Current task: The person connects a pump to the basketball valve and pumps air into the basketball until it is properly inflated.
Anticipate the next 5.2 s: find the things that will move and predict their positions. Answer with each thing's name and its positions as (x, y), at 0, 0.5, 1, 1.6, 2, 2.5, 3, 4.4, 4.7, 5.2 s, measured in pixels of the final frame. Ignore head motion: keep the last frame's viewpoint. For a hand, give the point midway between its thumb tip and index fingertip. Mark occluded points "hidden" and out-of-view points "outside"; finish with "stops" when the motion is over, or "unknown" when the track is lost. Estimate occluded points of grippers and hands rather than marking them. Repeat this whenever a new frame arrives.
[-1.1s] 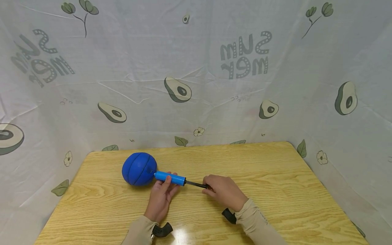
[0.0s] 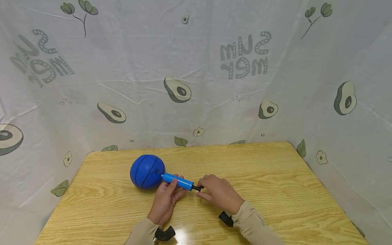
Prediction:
small blue basketball: (147, 171) (140, 167) (137, 167) (138, 169) (141, 171) (147, 172) (148, 173) (139, 166) stops
blue hand pump with black plunger: (178, 182) (165, 175) (165, 176) (170, 179) (174, 181) (180, 184) (180, 184) (163, 176) (164, 176) (167, 177)
left hand: (180, 176) (165, 171) (165, 171) (172, 174) (177, 176) (183, 179) (184, 179) (164, 172) (167, 172) (172, 174)
right hand: (202, 193) (205, 190) (209, 188) (209, 192) (205, 195) (202, 196) (202, 196) (206, 188) (208, 186) (206, 191)

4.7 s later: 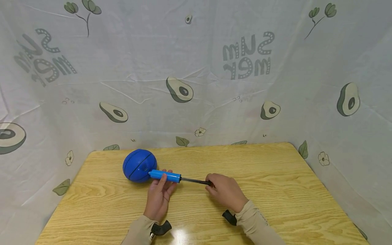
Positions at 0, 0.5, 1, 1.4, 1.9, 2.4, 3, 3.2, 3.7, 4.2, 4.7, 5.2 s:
small blue basketball: (140, 165) (140, 166) (146, 170) (149, 172) (149, 170) (144, 166) (140, 165) (140, 165) (143, 170) (151, 171) (148, 169) (142, 166)
blue hand pump with black plunger: (166, 176) (169, 177) (177, 181) (182, 184) (179, 182) (168, 177) (165, 177) (167, 178) (175, 181) (182, 185) (177, 181) (167, 177)
left hand: (169, 172) (173, 174) (183, 178) (187, 180) (182, 178) (170, 172) (168, 172) (171, 174) (180, 177) (187, 181) (181, 177) (169, 172)
right hand: (209, 187) (207, 191) (205, 195) (204, 196) (203, 197) (208, 195) (210, 193) (210, 192) (207, 195) (203, 198) (204, 197) (209, 193)

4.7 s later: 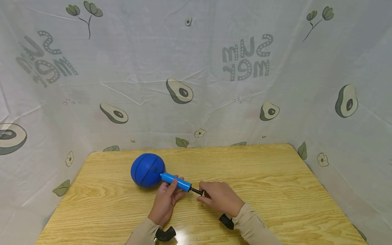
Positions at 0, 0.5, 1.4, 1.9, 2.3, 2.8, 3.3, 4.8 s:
small blue basketball: (148, 170) (142, 167) (136, 166) (141, 170) (147, 173) (148, 171) (147, 170) (135, 167)
blue hand pump with black plunger: (177, 182) (166, 178) (162, 177) (172, 181) (180, 184) (179, 184) (175, 181) (165, 177)
left hand: (180, 178) (169, 173) (166, 173) (176, 176) (184, 180) (183, 178) (179, 177) (168, 174)
right hand: (203, 198) (209, 193) (207, 190) (204, 192) (202, 194) (201, 195) (203, 197) (208, 192)

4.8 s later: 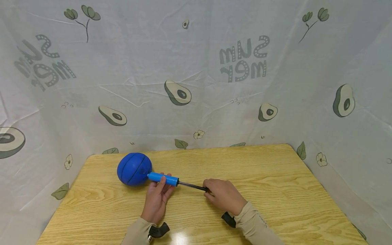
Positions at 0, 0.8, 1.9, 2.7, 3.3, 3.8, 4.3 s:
small blue basketball: (134, 169) (145, 173) (145, 171) (133, 168) (139, 171) (148, 174) (151, 176)
blue hand pump with black plunger: (164, 179) (177, 184) (172, 182) (162, 178) (170, 182) (179, 185) (183, 186)
left hand: (167, 175) (181, 180) (175, 177) (163, 174) (175, 178) (183, 181) (187, 182)
right hand: (208, 193) (203, 199) (204, 199) (207, 192) (205, 195) (201, 196) (199, 192)

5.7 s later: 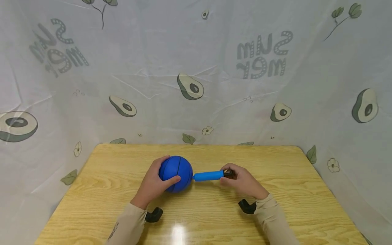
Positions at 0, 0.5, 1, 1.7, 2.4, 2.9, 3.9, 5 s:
blue hand pump with black plunger: (209, 176) (211, 173) (212, 175) (212, 176) (211, 171) (211, 174) (216, 173) (220, 173)
left hand: (179, 166) (180, 164) (184, 167) (184, 167) (185, 167) (185, 169) stops
right hand: (223, 175) (225, 171) (225, 171) (227, 175) (217, 173) (209, 175) (214, 176) (226, 174)

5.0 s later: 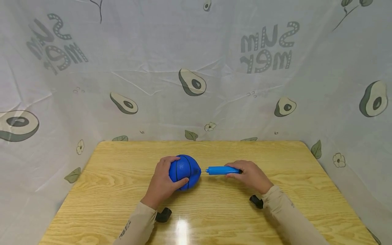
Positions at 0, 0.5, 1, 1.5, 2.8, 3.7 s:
small blue basketball: (184, 172) (183, 171) (178, 169) (169, 167) (177, 163) (181, 166)
blue hand pump with black plunger: (224, 170) (220, 172) (236, 170) (251, 168) (229, 165) (229, 167)
left hand: (188, 168) (197, 172) (186, 168) (174, 160) (182, 158) (185, 161)

